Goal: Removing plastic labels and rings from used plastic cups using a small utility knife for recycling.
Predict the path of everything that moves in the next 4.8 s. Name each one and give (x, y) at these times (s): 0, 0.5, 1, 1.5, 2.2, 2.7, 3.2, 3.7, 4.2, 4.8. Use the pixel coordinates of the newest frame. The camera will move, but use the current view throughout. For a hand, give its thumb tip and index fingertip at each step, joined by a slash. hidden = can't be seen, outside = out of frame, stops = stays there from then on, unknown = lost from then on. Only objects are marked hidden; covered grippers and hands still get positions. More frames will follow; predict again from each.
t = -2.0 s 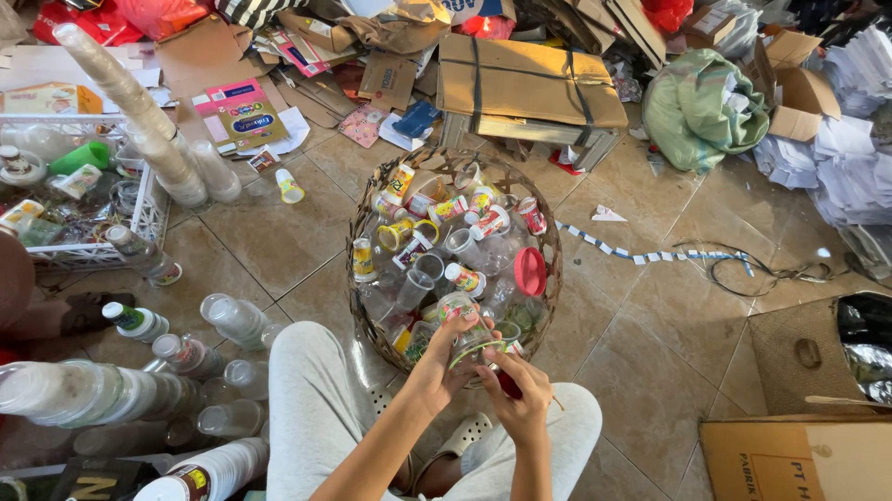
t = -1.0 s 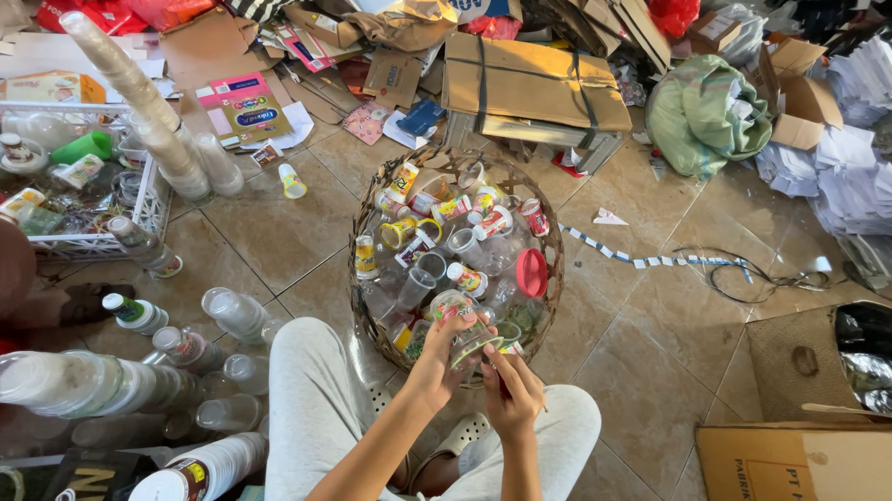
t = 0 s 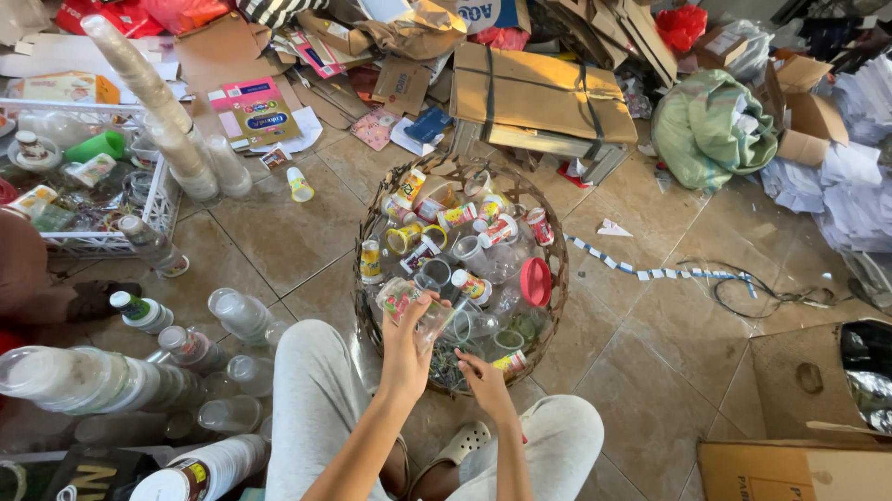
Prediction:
clear plastic cup with printed tea label: (414, 309) (430, 315) (456, 281) (482, 315) (467, 339) (467, 339) (460, 336) (458, 338) (456, 337) (453, 327)
red utility knife: (542, 355) (549, 354) (557, 353) (517, 368) (506, 393) (502, 381) (486, 381) (487, 388) (483, 389) (480, 374)
left hand: (421, 303)/(414, 286) (444, 318)/(424, 282) (474, 281)/(429, 225) (509, 322)/(478, 300) (493, 343)/(469, 312) (492, 334)/(472, 324) (486, 329)/(460, 317) (487, 336)/(467, 323) (490, 335)/(463, 323) (475, 326)/(453, 299)
right hand: (461, 365)/(456, 353) (472, 353)/(484, 364) (542, 345)/(549, 359) (497, 369)/(516, 385) (482, 388)/(499, 402) (491, 361)/(499, 384) (492, 350)/(495, 375) (501, 348)/(498, 372) (501, 347)/(497, 370) (490, 341)/(489, 367)

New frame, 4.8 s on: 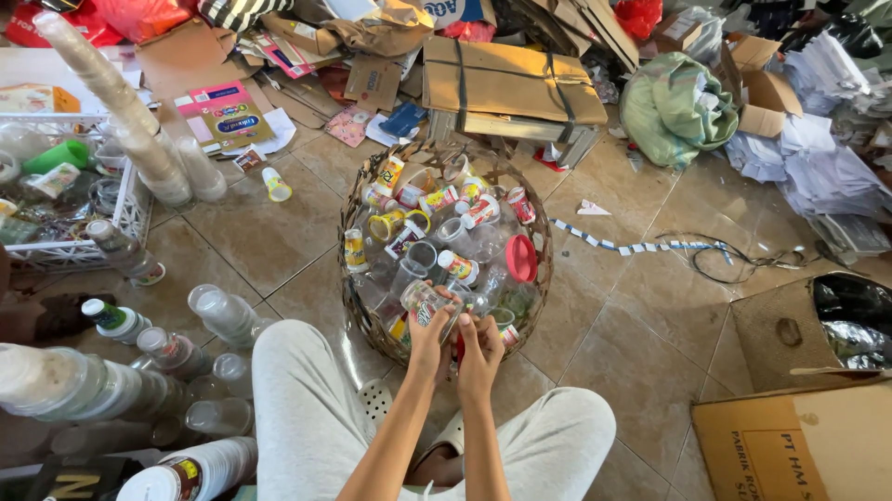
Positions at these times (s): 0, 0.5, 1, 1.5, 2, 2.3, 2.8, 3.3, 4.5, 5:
clear plastic cup with printed tea label: (431, 308) (413, 304) (412, 296) (435, 303) (446, 307) (443, 305) (427, 300) (443, 312) (427, 331) (429, 331)
red utility knife: (460, 348) (480, 376) (441, 375) (466, 389) (500, 407) (496, 401) (506, 396) (510, 383) (503, 386) (503, 386)
round woven basket of used cups: (446, 253) (446, 253) (441, 257) (438, 281) (438, 272) stops
left hand: (452, 303)/(428, 281) (423, 289)/(409, 285) (432, 292)/(401, 266) (439, 293)/(442, 285) (429, 283)/(449, 280) (419, 286)/(437, 283) (425, 288)/(426, 285) (461, 309)/(448, 293) (467, 327)/(395, 301) (470, 326)/(396, 302)
right hand: (467, 316)/(468, 341) (486, 314)/(490, 313) (437, 376)/(436, 363) (441, 406)/(426, 407) (501, 318)/(485, 333) (507, 317)/(480, 329) (496, 331)/(505, 320) (475, 373)/(491, 372) (471, 386)/(493, 365) (472, 380)/(482, 362)

